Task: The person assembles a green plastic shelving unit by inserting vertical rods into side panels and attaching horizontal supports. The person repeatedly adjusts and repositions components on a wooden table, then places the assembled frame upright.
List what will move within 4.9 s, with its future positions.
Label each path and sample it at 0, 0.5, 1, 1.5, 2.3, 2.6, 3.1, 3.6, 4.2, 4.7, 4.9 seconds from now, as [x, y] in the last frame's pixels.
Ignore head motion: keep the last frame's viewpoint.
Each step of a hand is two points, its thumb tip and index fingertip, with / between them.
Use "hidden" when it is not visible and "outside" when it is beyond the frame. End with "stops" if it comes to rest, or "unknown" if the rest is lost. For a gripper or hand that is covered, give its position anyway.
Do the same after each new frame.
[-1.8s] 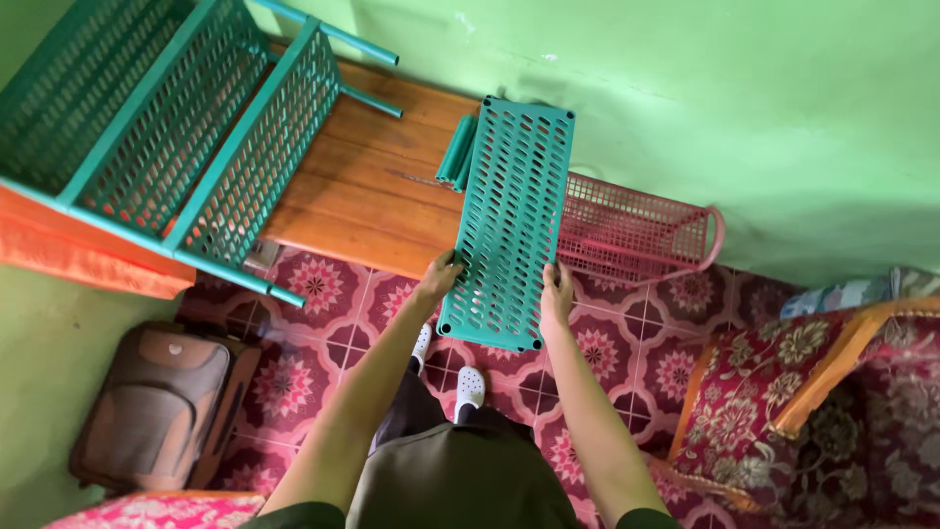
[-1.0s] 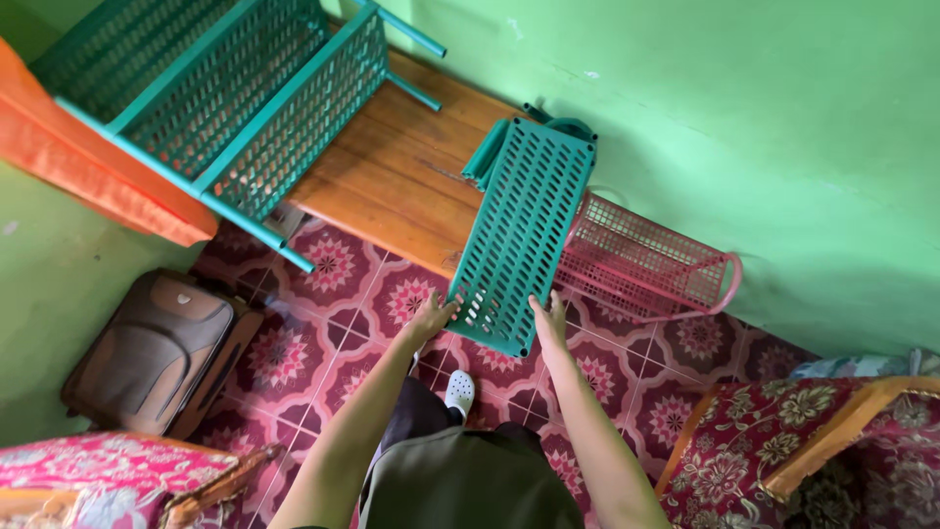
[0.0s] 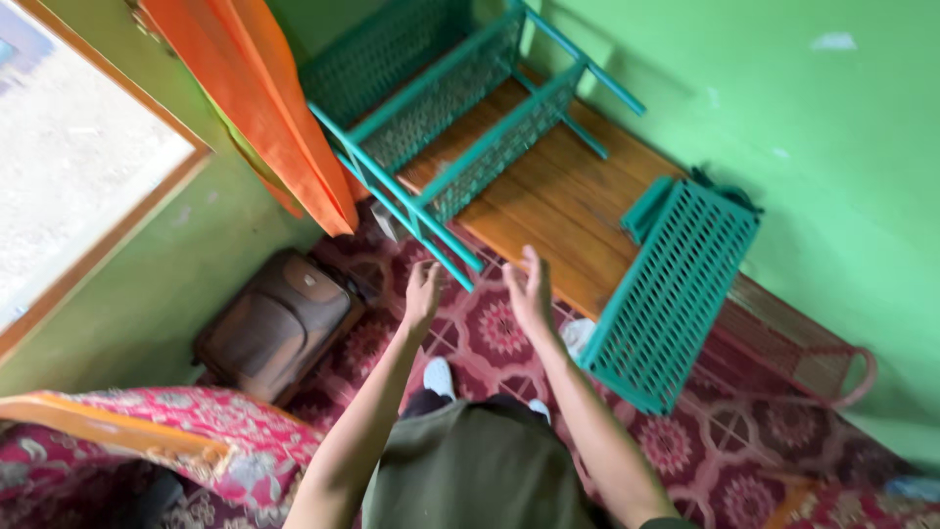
green three-tier plastic rack: [433, 110] [426, 110] [451, 90] [456, 90] [457, 93] [466, 94] stops
short green plastic rod: [449, 241] [434, 245] [495, 229] [512, 231] [534, 257] [559, 246] [606, 233] [624, 200] [609, 182] [599, 165] [608, 178]
bunch of short green rods: [648, 209] [648, 209] [648, 209] [648, 209] [648, 209] [648, 209] [648, 209] [648, 209] [627, 197] stops
left hand: [437, 267]/[436, 266] [393, 192]/[385, 189] [450, 205]/[447, 211] [485, 221]/[465, 196] [512, 236]/[495, 211] [540, 245]/[524, 211] [580, 259]/[578, 252] [611, 215]/[606, 213] [621, 232]/[616, 219] [587, 203]/[589, 181] [587, 215]/[597, 199]
right hand: [507, 269]/[527, 251] [426, 237]/[434, 225] [485, 234]/[494, 232] [500, 234]/[518, 234] [530, 260]/[539, 271] [548, 247]/[547, 263] [610, 231]/[596, 239] [638, 245]/[632, 243] [628, 251]/[628, 251] stops

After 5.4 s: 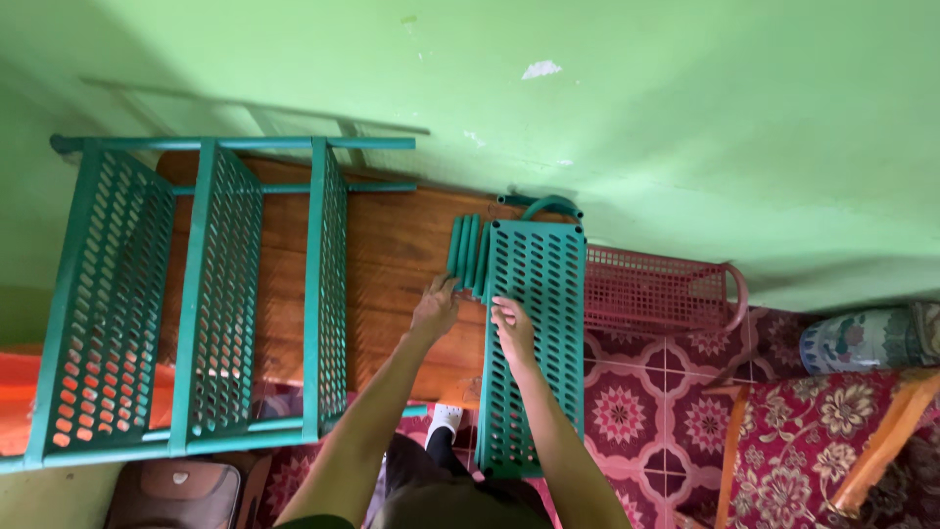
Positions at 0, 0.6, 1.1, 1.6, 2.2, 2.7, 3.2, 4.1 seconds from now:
short green plastic rod: [405, 411] [405, 411] [385, 393] [403, 394] [402, 395] [418, 401] [414, 412] [453, 271]
left hand: [452, 301]/[455, 279] [419, 360]/[423, 344] [340, 431]/[310, 410] [349, 408]/[325, 411] [347, 404]/[335, 397] [355, 410]/[343, 404] [372, 406]/[339, 406] [458, 311]/[450, 304]
right hand: [493, 309]/[493, 302] [430, 380]/[426, 369] [388, 421]/[384, 383] [382, 412]/[375, 383] [363, 403]/[377, 396] [395, 406]/[413, 408] [395, 392]/[400, 401] [463, 302]/[465, 291]

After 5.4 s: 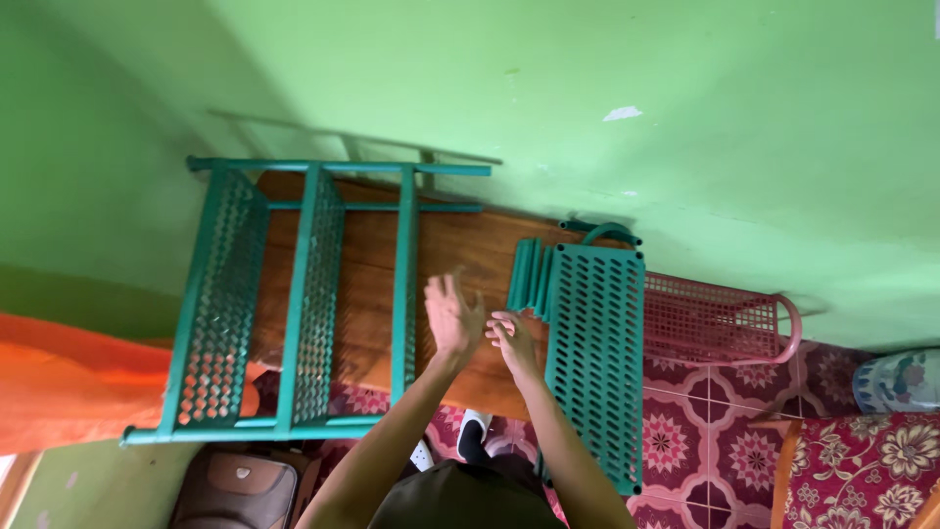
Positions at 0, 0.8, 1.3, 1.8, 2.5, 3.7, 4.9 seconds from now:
green three-tier plastic rack: [311, 297] [287, 320] [281, 331] [270, 323] [264, 321] [249, 318] [258, 311]
short green plastic rod: [452, 170] [452, 170] [452, 170] [462, 233] [463, 238] [466, 279] [512, 285]
left hand: [476, 296]/[457, 269] [375, 382]/[364, 355] [392, 331]/[371, 291] [410, 243]/[404, 202] [405, 236]/[404, 201] [404, 251]/[407, 219] [514, 307]/[506, 290]
right hand: [495, 323]/[493, 314] [441, 349]/[440, 337] [439, 309]/[438, 297] [426, 236]/[430, 212] [421, 232]/[429, 230] [449, 278]/[464, 291] [510, 321]/[515, 316]

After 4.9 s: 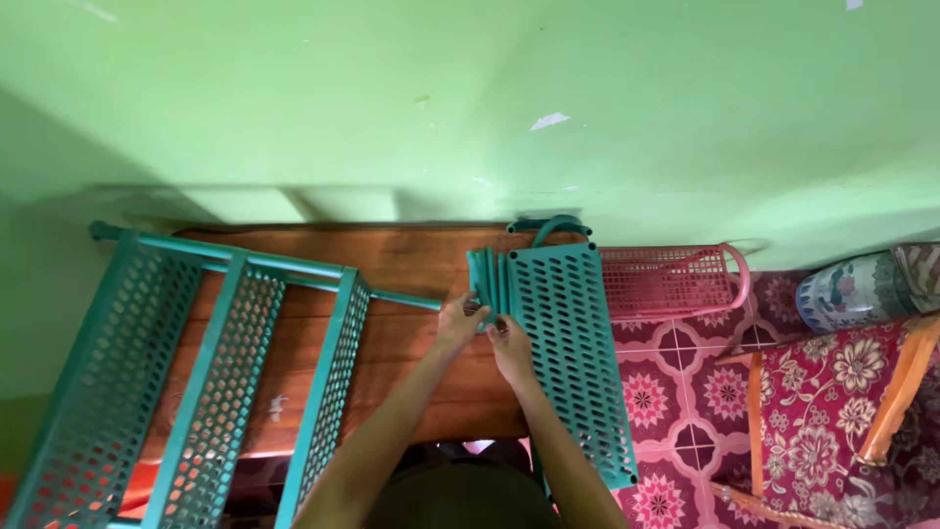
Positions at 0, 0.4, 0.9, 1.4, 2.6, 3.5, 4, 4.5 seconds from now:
green three-tier plastic rack: [217, 389] [217, 389] [217, 389] [217, 389] [234, 386] [232, 375] stops
short green plastic rod: [407, 300] [407, 300] [407, 300] [407, 300] [426, 287] [473, 324] [514, 280] [508, 283]
left hand: [488, 310]/[476, 292] [490, 306]/[475, 276] [481, 311]/[472, 279] [428, 306]/[416, 271] [372, 291]/[348, 251] [474, 338]/[468, 331] [517, 299]/[510, 303] [509, 313]/[477, 285]
right hand: [487, 324]/[491, 317] [489, 309]/[499, 314] [488, 307]/[498, 307] [451, 306]/[449, 304] [408, 282]/[421, 274] [483, 288]/[481, 288] [518, 317]/[512, 318] [512, 319]/[519, 314]

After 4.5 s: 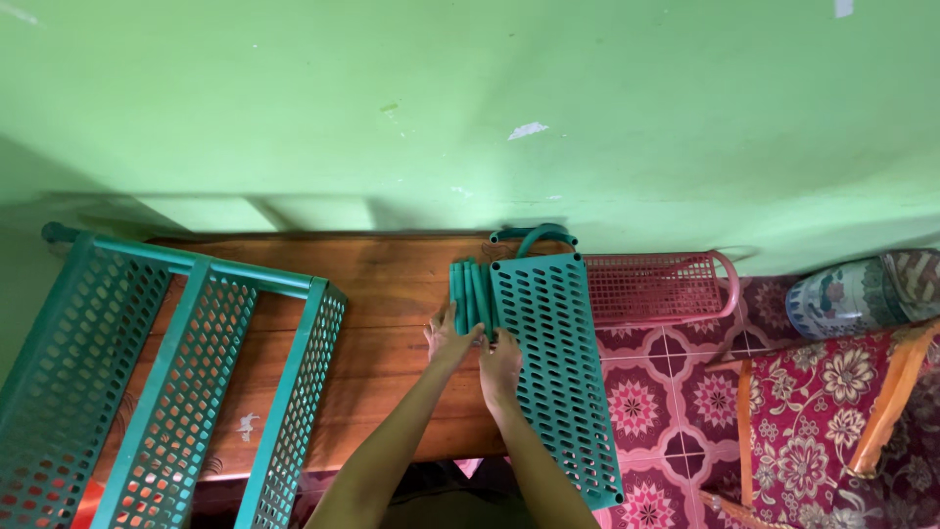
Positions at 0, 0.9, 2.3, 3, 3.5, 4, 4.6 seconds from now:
green three-tier plastic rack: [184, 394] [184, 394] [250, 366] [242, 373] [255, 377] [261, 374] [248, 377]
left hand: [483, 331]/[451, 300] [435, 336]/[427, 347] outside/[345, 504] outside/[320, 509] [382, 523]/[361, 491] [398, 496]/[375, 467] [401, 487]/[367, 478]
right hand: [484, 338]/[492, 332] [452, 350]/[461, 352] [346, 499]/[360, 453] outside/[321, 506] [391, 497]/[368, 486] [391, 502]/[372, 474] [398, 482]/[376, 455]

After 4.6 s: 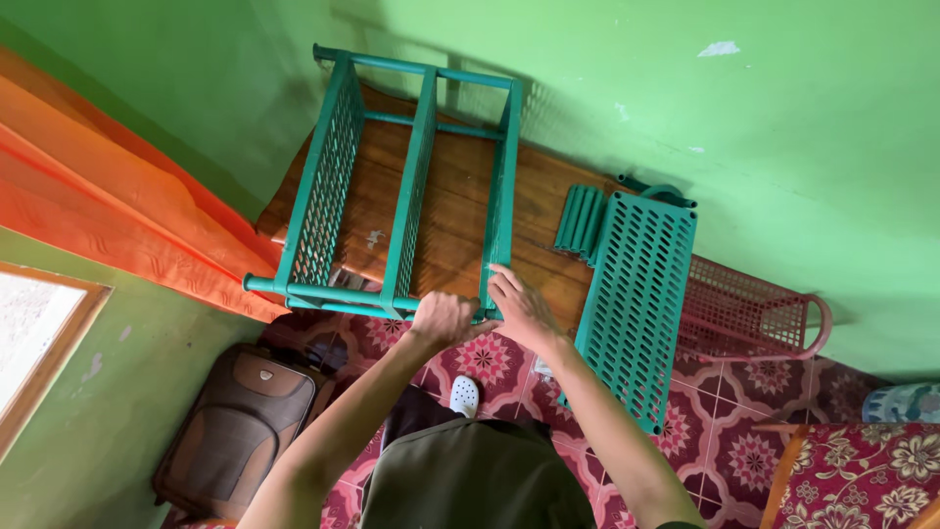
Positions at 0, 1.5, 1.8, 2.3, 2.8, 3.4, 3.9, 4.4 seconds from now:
green three-tier plastic rack: [411, 191] [405, 211] [406, 215] [406, 210] [402, 203] [406, 194] [409, 216] [421, 214]
left hand: [496, 326]/[463, 315] [505, 218]/[495, 203] [511, 187]/[502, 172] [515, 144]/[519, 123] [518, 153]/[507, 135] [504, 139]/[492, 102] [442, 205]/[416, 165] [396, 360]/[387, 271]
right hand: [494, 323]/[489, 290] [472, 270]/[488, 263] [514, 240]/[514, 240] [522, 142]/[528, 137] [528, 129]/[520, 142] [523, 137]/[524, 138] [495, 220]/[503, 220] [496, 271]/[497, 267]

